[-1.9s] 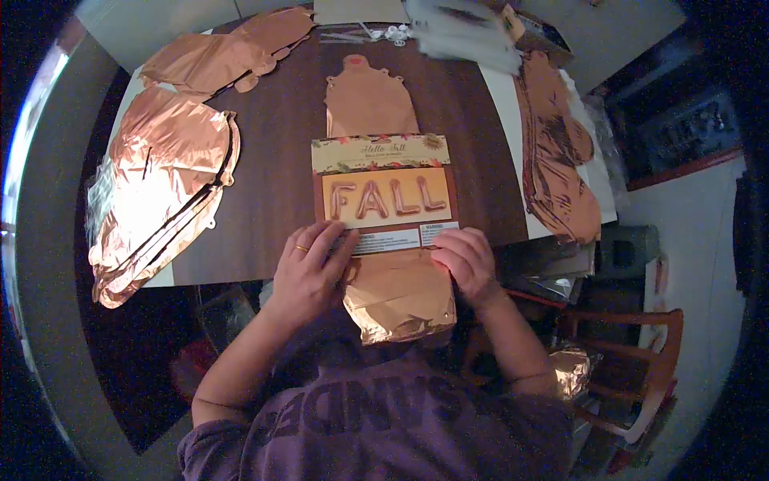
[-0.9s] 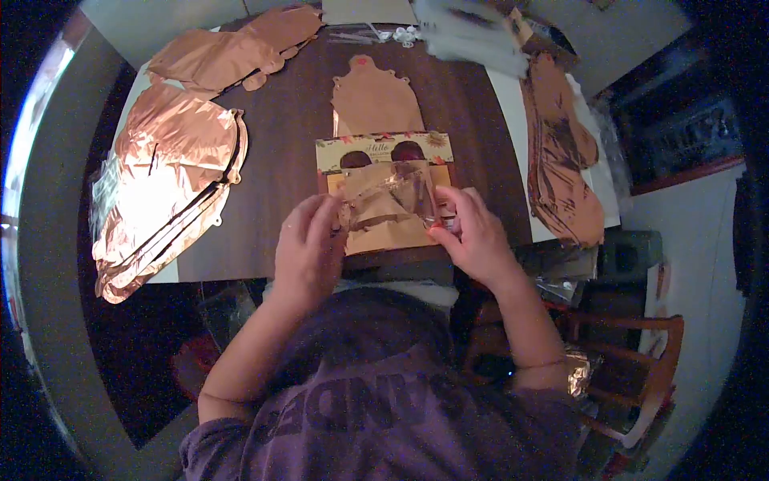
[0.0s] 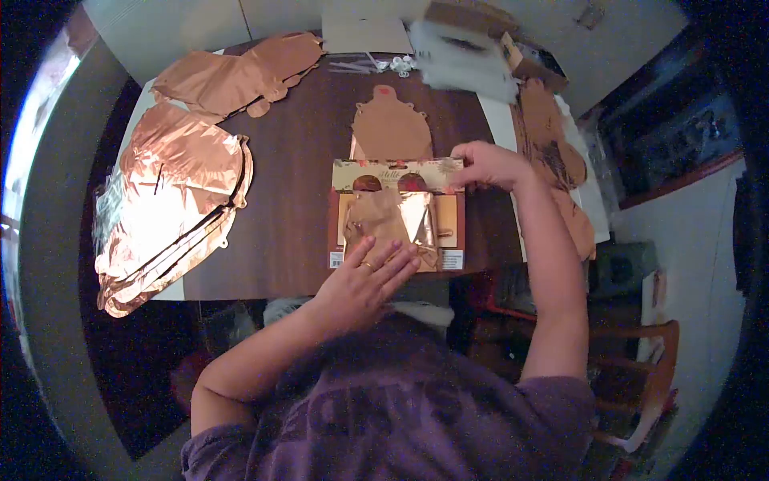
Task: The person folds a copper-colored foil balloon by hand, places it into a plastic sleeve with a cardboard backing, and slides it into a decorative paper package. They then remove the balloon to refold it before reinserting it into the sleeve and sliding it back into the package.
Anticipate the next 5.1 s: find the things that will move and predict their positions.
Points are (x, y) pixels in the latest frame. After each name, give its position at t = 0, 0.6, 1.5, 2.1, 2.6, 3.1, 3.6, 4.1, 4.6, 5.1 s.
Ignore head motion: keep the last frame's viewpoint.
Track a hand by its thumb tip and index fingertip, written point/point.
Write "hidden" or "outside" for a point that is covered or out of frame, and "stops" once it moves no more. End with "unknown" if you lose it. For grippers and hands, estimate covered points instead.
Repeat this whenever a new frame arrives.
cardboard backing card printed FALL: (398, 214) (422, 186) (398, 242) (398, 241) (404, 270) (506, 222) (401, 238) (392, 240) (393, 242) (405, 245)
copper foil balloon: (392, 216) (387, 98) (389, 154) (395, 231) (403, 256) (486, 220) (398, 220) (395, 224) (398, 225) (406, 231)
left hand: (389, 310)/(415, 258) (384, 329)/(408, 296) (389, 268)/(403, 231) (342, 266)/(336, 234) (372, 299)/(376, 231) (345, 258)/(332, 191) (375, 282)/(378, 241) (364, 283)/(378, 245) (363, 287)/(375, 248) (368, 290)/(381, 253)
right hand: (445, 184)/(445, 174) (487, 171)/(484, 174) (409, 152)/(420, 156) (438, 238)/(422, 217) (426, 323)/(418, 277) (480, 267)/(477, 252) (407, 269)/(381, 267) (448, 251)/(456, 227) (465, 266)/(476, 267) (467, 283)/(466, 269)

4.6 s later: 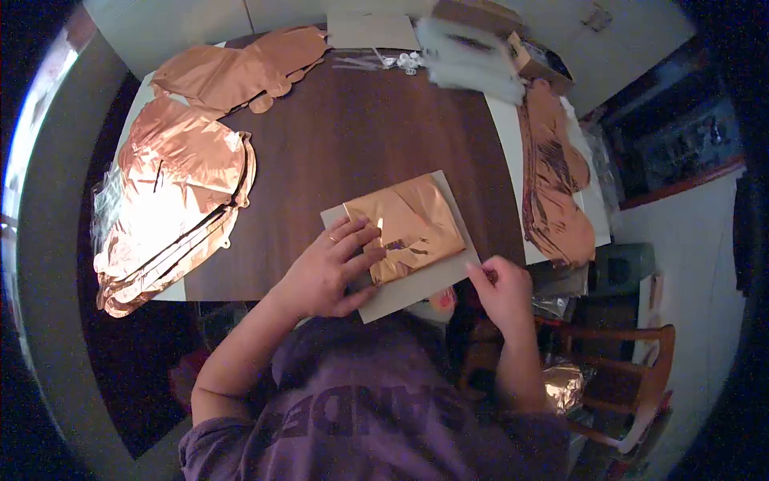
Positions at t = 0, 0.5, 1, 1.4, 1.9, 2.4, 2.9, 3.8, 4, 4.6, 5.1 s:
cardboard backing card printed FALL: (400, 244) (412, 248) (424, 235) (411, 219) (393, 242) (442, 272) (479, 141) (497, 171) (495, 125) (385, 196) (390, 206)
copper foil balloon: (405, 227) (413, 233) (422, 222) (384, 147) (356, 159) (356, 159) (377, 193) (384, 215) (390, 230) (399, 259) (395, 272)
left hand: (369, 289)/(382, 250) (374, 292)/(387, 255) (385, 304)/(402, 268) (331, 241)/(322, 205) (346, 281)/(335, 224) (345, 312)/(342, 245) (379, 283)/(348, 225) (364, 295)/(371, 274) (361, 302)/(371, 286) (359, 292)/(372, 256) (355, 290)/(366, 262)
right hand: (470, 269)/(481, 269) (472, 285)/(471, 272) (462, 249)/(475, 230) (413, 255)/(410, 226) (447, 274)/(467, 267) (497, 295)/(496, 287) (517, 176)/(513, 179) (531, 208)/(530, 195) (546, 177)/(541, 160) (443, 208)/(456, 196) (440, 283)/(435, 267)

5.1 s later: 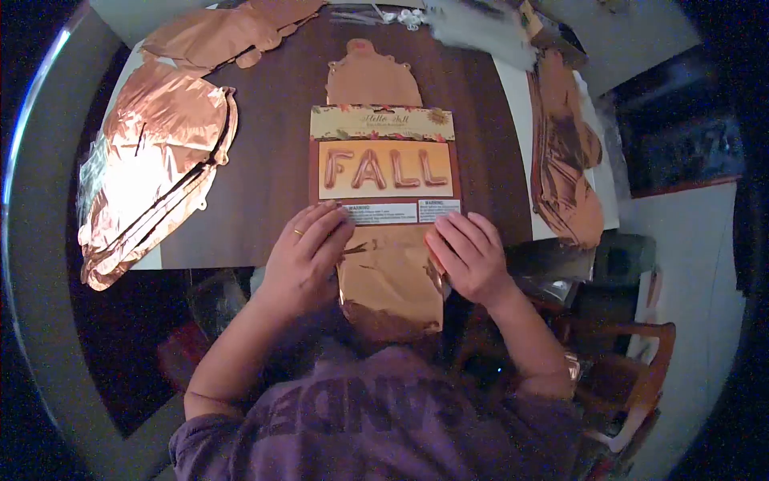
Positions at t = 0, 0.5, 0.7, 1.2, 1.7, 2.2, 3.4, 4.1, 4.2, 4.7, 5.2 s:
cardboard backing card printed FALL: (384, 165) (381, 179) (380, 181) (383, 183) (382, 179) (382, 171) (391, 192) (383, 183) (383, 182) (381, 184) (379, 195)
copper foil balloon: (387, 238) (389, 256) (388, 257) (386, 259) (399, 248) (379, 165) (382, 102) (384, 95) (386, 97) (379, 163) (389, 178)
left hand: (340, 258)/(354, 226) (336, 265)/(343, 247) (334, 259)/(339, 234) (334, 259)/(342, 236) (333, 244)/(333, 226) (386, 279)/(402, 218) (376, 323)/(404, 301) (362, 211)/(380, 166) (361, 211)/(380, 165) (352, 216)/(366, 180) (346, 219)/(365, 139)
right hand: (438, 254)/(432, 236) (433, 260)/(430, 246) (432, 257)/(431, 243) (433, 261)/(428, 244) (435, 240)/(441, 215) (423, 225)/(421, 181) (453, 152)/(459, 159) (416, 104)/(429, 110) (415, 108)/(430, 109) (424, 170)/(408, 158) (423, 255)/(415, 183)

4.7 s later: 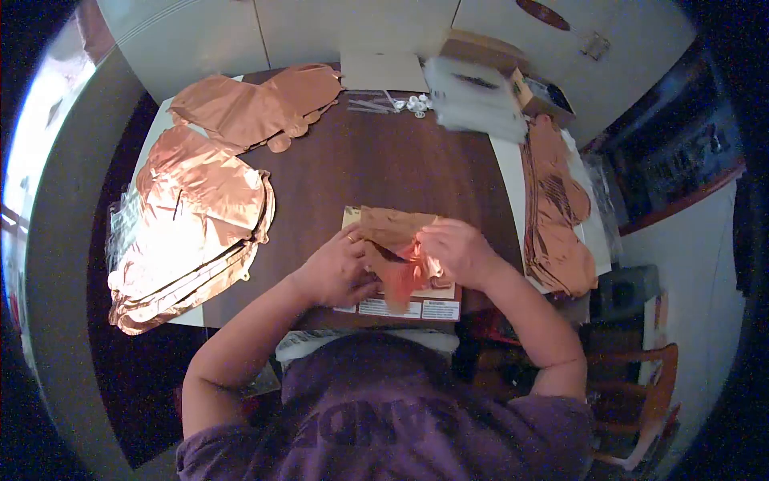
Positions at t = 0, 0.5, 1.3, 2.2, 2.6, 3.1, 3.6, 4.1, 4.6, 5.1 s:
cardboard backing card printed FALL: (399, 263) (397, 273) (407, 317) (408, 283) stops
copper foil balloon: (399, 250) (407, 262) (408, 302) (408, 270) (402, 267) (411, 271) (412, 270) (414, 268) stops
left hand: (376, 290)/(387, 261) (371, 292)/(385, 227) (383, 278)/(380, 266) (388, 304)/(392, 261) (393, 316)/(390, 261) (391, 322)/(387, 262) (398, 316)/(388, 267) (409, 308)/(406, 252) stops
right hand: (433, 251)/(420, 242) (434, 319)/(426, 263) (431, 333)/(425, 311) (451, 327)/(458, 323) (414, 311)/(432, 261) (465, 300)/(475, 280) (462, 282)/(464, 280) (458, 283)/(463, 274) (412, 347)/(423, 298) (451, 328)/(468, 300)

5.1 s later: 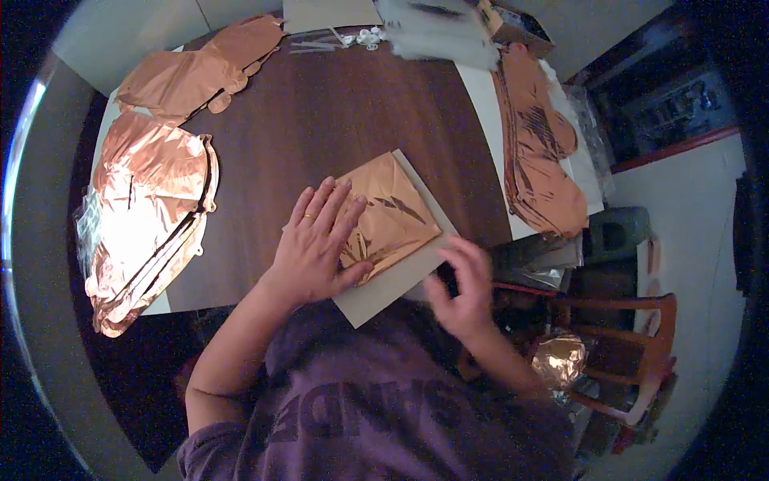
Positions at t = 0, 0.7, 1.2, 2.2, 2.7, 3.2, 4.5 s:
cardboard backing card printed FALL: (374, 236) (362, 273) (362, 269) (365, 236) (354, 224) (347, 226) (343, 225)
copper foil balloon: (377, 216) (362, 261) (357, 262) (363, 228) (356, 212) (347, 213) (340, 214)
left hand: (367, 261)/(360, 197) (353, 263)/(345, 213) (363, 204)/(355, 200) (355, 182)/(323, 171) (349, 211)/(345, 176) (345, 229)/(331, 177) (358, 232)/(317, 175)
right hand: (424, 282)/(441, 248) (411, 290)/(409, 284) (417, 286)/(414, 279) (418, 253)/(420, 252) (404, 241)/(410, 245) (329, 210)/(339, 162) (344, 210)/(352, 158)

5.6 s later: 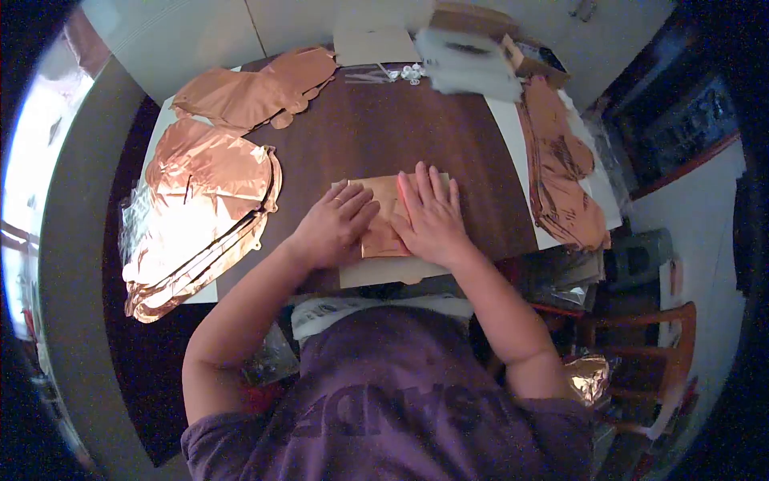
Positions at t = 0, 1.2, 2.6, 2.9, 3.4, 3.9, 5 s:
cardboard backing card printed FALL: (396, 230) (488, 135) (388, 213) stops
copper foil balloon: (394, 216) (401, 216) (393, 213) (395, 214) (400, 202) (392, 213) (391, 214)
small white ribbon coil: hidden hidden (430, 98) (433, 113) (411, 217) (382, 214) hidden
left hand: (365, 235)/(380, 201) (356, 233)/(381, 209) (351, 238)/(372, 202) (357, 232)/(370, 202) (365, 219)/(374, 201) (367, 207)/(374, 190) (371, 271)/(386, 206)
right hand: (392, 216)/(406, 170) (540, 172)/(544, 165) (442, 104)/(438, 102) (439, 120)/(442, 117) (421, 237)/(419, 219) (416, 279)/(410, 252) (399, 205)/(405, 168)

